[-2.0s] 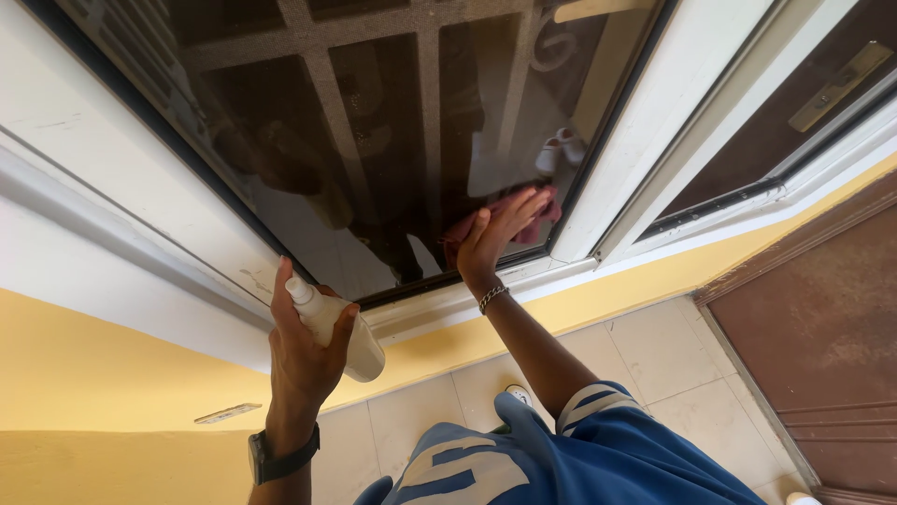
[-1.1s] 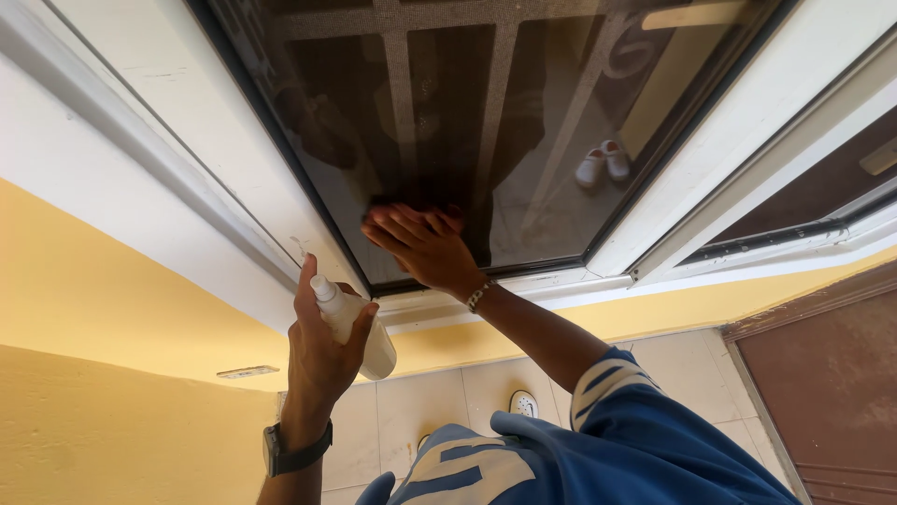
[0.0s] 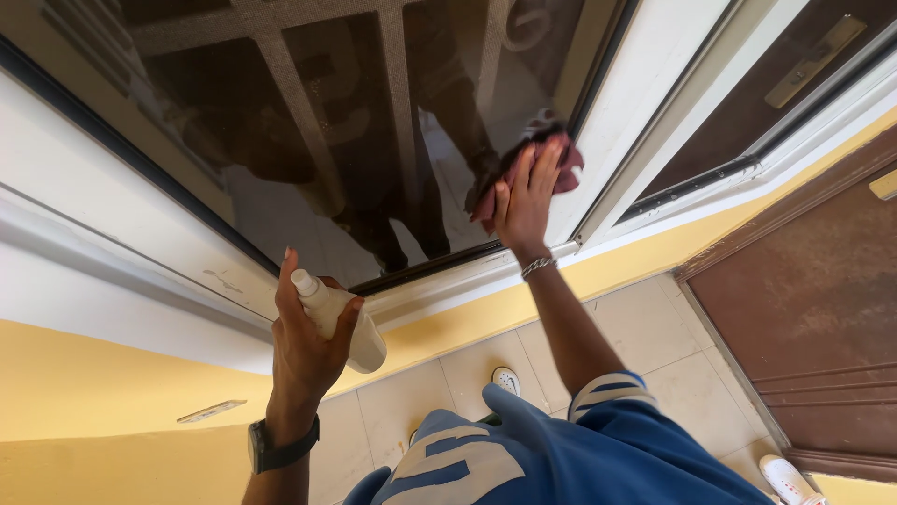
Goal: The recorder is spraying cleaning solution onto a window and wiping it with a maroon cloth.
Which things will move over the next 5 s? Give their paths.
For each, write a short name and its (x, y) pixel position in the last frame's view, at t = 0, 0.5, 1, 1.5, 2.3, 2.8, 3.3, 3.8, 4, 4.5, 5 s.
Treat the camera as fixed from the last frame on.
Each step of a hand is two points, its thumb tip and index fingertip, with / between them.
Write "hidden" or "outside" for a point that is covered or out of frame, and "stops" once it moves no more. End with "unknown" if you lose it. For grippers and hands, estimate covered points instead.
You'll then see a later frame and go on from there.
white spray bottle: (338, 321) (336, 337) (280, 372) (251, 383) (305, 341) (301, 350) (269, 364) (250, 362) (251, 362) (237, 375) (246, 365)
maroon cloth: (530, 174) (458, 241) (360, 167) (288, 241) (520, 154) (451, 206) (267, 172) (386, 189) (376, 94) (124, 44) (301, 163)
left hand: (358, 302)/(292, 253) (351, 317)/(283, 274) (296, 350)/(211, 318) (271, 359)/(178, 330) (327, 324)/(253, 279) (320, 328)/(244, 285) (290, 341)/(206, 306) (272, 339)/(187, 302) (273, 338)/(185, 302) (258, 349)/(168, 317) (267, 341)/(183, 303)
right hand: (502, 180)/(532, 144) (472, 223)/(506, 221) (307, 204)/(321, 155) (286, 275)/(246, 250) (482, 170)/(520, 130) (428, 195)/(478, 176) (241, 222)/(213, 183) (359, 232)/(336, 207) (322, 156)/(315, 98) (141, 130)/(35, 72) (306, 218)/(256, 194)

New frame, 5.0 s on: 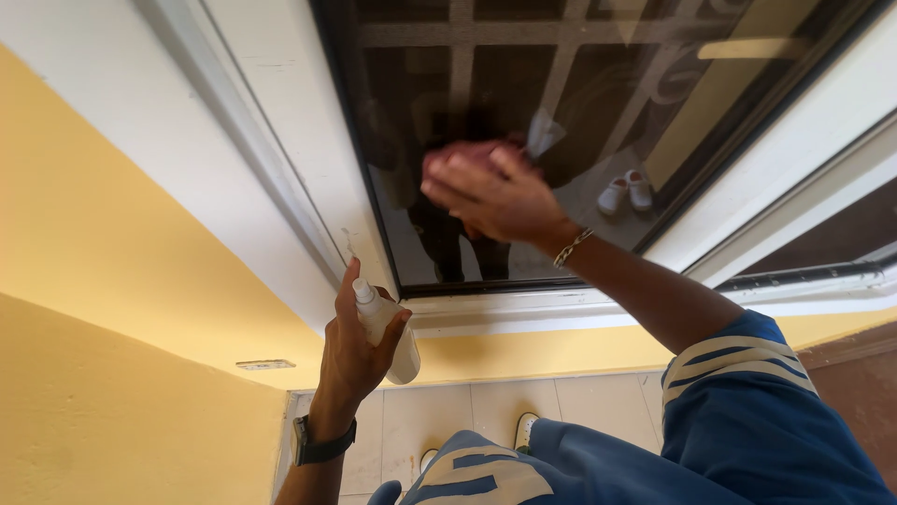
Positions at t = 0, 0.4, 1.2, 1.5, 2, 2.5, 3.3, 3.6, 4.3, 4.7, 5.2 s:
white spray bottle: (385, 331) (417, 327) (484, 306) (505, 304) (486, 306) (429, 329) (458, 317) (519, 300) (682, 286) (688, 282) (657, 273)
maroon cloth: (474, 166) (738, 66) (680, 225) (675, 237) (773, 113) (564, 25) (579, 231) (850, 204) (816, 220) (804, 226) outside
left hand: (406, 315)/(352, 261) (437, 314)/(393, 256) (503, 299)/(469, 237) (523, 296)/(491, 232) (504, 296)/(466, 235) (445, 316)/(399, 261) (476, 305)/(438, 247) (536, 291)/(506, 233) (692, 277)/(666, 218) (701, 275)/(679, 213) (669, 269)/(652, 206)
right hand: (457, 215)/(429, 183) (669, 84)/(728, 10) (651, 236)/(674, 205) (641, 245)/(663, 213) (703, 128)/(762, 78) (458, 103)/(493, 4) (567, 261)/(543, 239) (800, 238)/(851, 188) unknown

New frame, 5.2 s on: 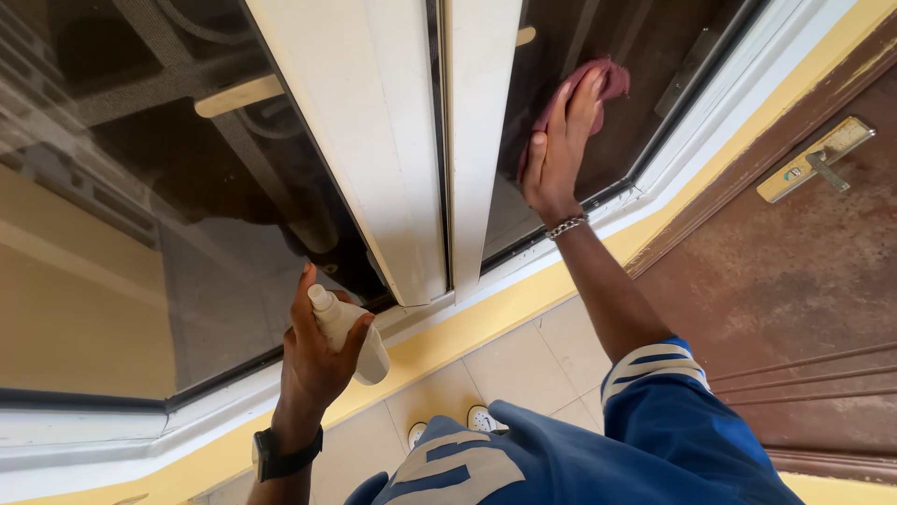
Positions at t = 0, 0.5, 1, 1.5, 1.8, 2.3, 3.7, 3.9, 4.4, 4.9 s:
white spray bottle: (349, 332) (345, 329) (381, 306) (408, 302) (404, 300) (401, 298) (516, 190) (525, 187) (503, 186) (539, 215)
maroon cloth: (577, 101) (507, 196) (604, 85) (573, 139) outside (492, 169) (581, 156) (641, 151) (706, 137) (704, 135)
left hand: (368, 317)/(311, 267) (366, 315)/(311, 265) (396, 293)/(336, 249) (418, 284)/(354, 247) (414, 284)/(353, 248) (412, 282)/(350, 243) (540, 170)/(493, 118) (555, 174)/(515, 119) (523, 167)/(466, 131) (564, 196)/(532, 154)
right hand: (535, 138)/(558, 87) (481, 221)/(483, 194) (561, 116)/(592, 61) (558, 138)/(601, 107) (556, 30)/outside (469, 195)/(470, 165) (581, 155)/(596, 121) (648, 148)/(674, 114) (715, 139)/(751, 103) (714, 138)/(748, 100)

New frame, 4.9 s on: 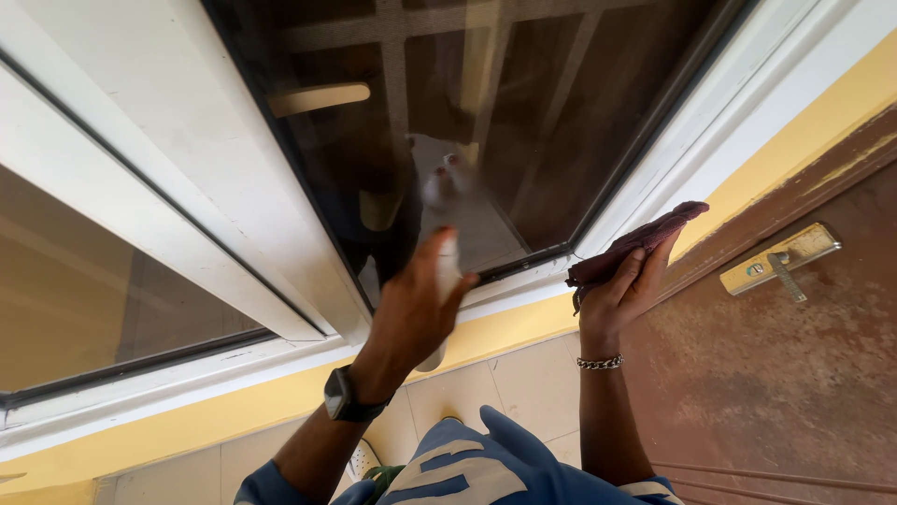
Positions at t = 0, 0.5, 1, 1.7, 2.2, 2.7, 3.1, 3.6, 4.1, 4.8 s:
white spray bottle: (442, 295) (445, 252) (386, 324) (330, 338) (294, 348) (293, 340) (293, 337) (329, 328) (319, 336) (357, 328)
maroon cloth: (635, 245) (658, 258) (610, 213) (517, 118) (567, 92) (362, 208) (538, 179) (417, 214) (541, 94) (555, 233)
left hand: (473, 280)/(447, 229) (473, 239)/(419, 184) (410, 308)/(363, 261) (347, 322)/(279, 297) (313, 328)/(240, 301) (317, 325)/(240, 298) (317, 320)/(239, 293) (352, 313)/(277, 283) (342, 322)/(271, 292) (376, 314)/(319, 284)
right hand: (643, 252)/(682, 222) (668, 266)/(705, 241) (608, 217)/(648, 185) (495, 134)/(488, 106) (523, 110)/(584, 66) (332, 240)/(333, 208) (510, 186)/(548, 157) (387, 237)/(399, 207) (503, 124)/(547, 57) (546, 218)/(587, 211)

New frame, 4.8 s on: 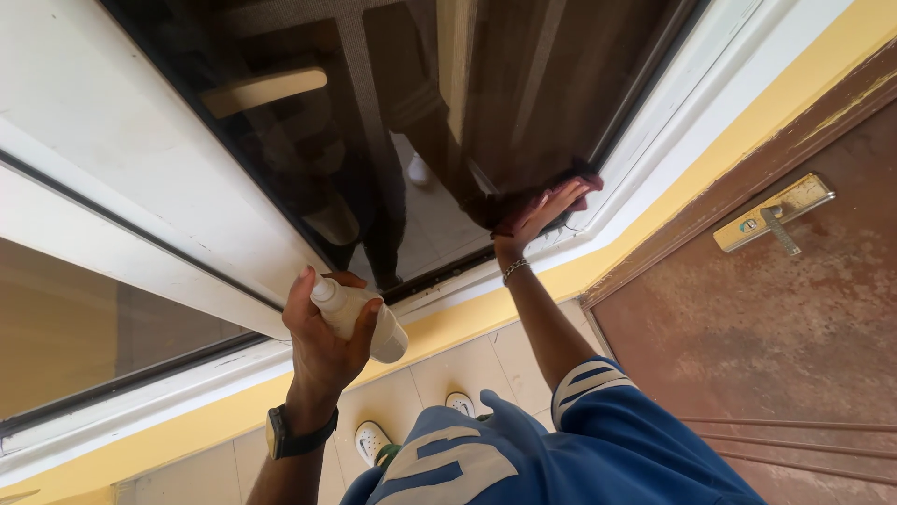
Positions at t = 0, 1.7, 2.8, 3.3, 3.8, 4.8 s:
white spray bottle: (359, 318) (268, 341) (281, 336) (287, 333) (296, 330) (290, 338)
maroon cloth: (549, 205) (306, 42) (527, 3) (514, 183) (345, 204) (492, 228)
left hand: (377, 303)/(315, 277) (293, 320)/(210, 290) (302, 316)/(218, 288) (306, 314)/(221, 291) (315, 310)/(230, 288) (313, 317)/(232, 294)
right hand: (539, 191)/(579, 180) outside/(350, 15) (510, 32)/outside (502, 171)/(542, 155) (324, 235)/(321, 209) (472, 215)/(509, 204)

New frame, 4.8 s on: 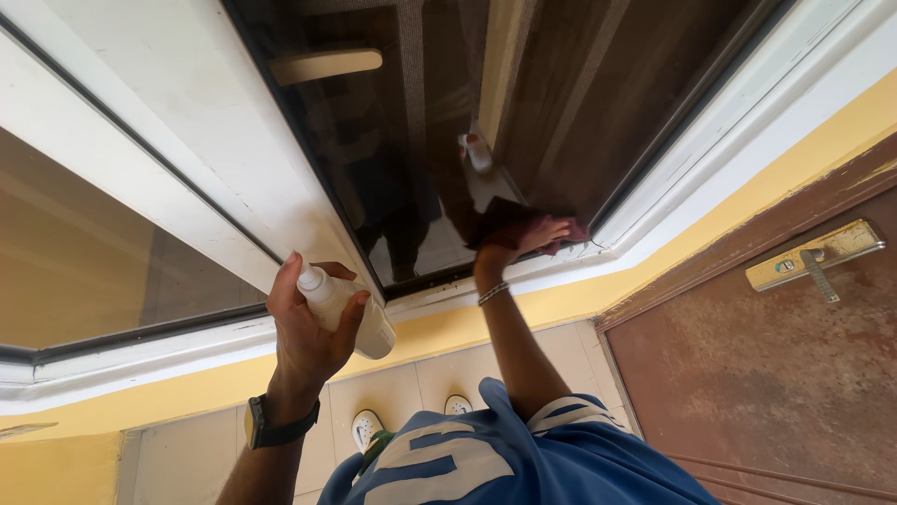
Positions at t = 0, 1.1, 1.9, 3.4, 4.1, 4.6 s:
white spray bottle: (345, 311) (252, 333) (259, 323) (328, 309) (338, 316) (346, 312)
maroon cloth: (540, 233) (328, 132) (403, 232) (396, 204) (623, 63) (582, 197)
left hand: (366, 295)/(301, 261) (280, 313)/(187, 285) (286, 307)/(199, 273) (351, 294)/(278, 263) (359, 302)/(298, 266) (367, 299)/(306, 262)
right hand: (521, 218)/(560, 211) (313, 175)/(298, 127) (402, 257)/(392, 240) (384, 231)/(390, 208) (620, 50)/outside (563, 197)/(608, 175)

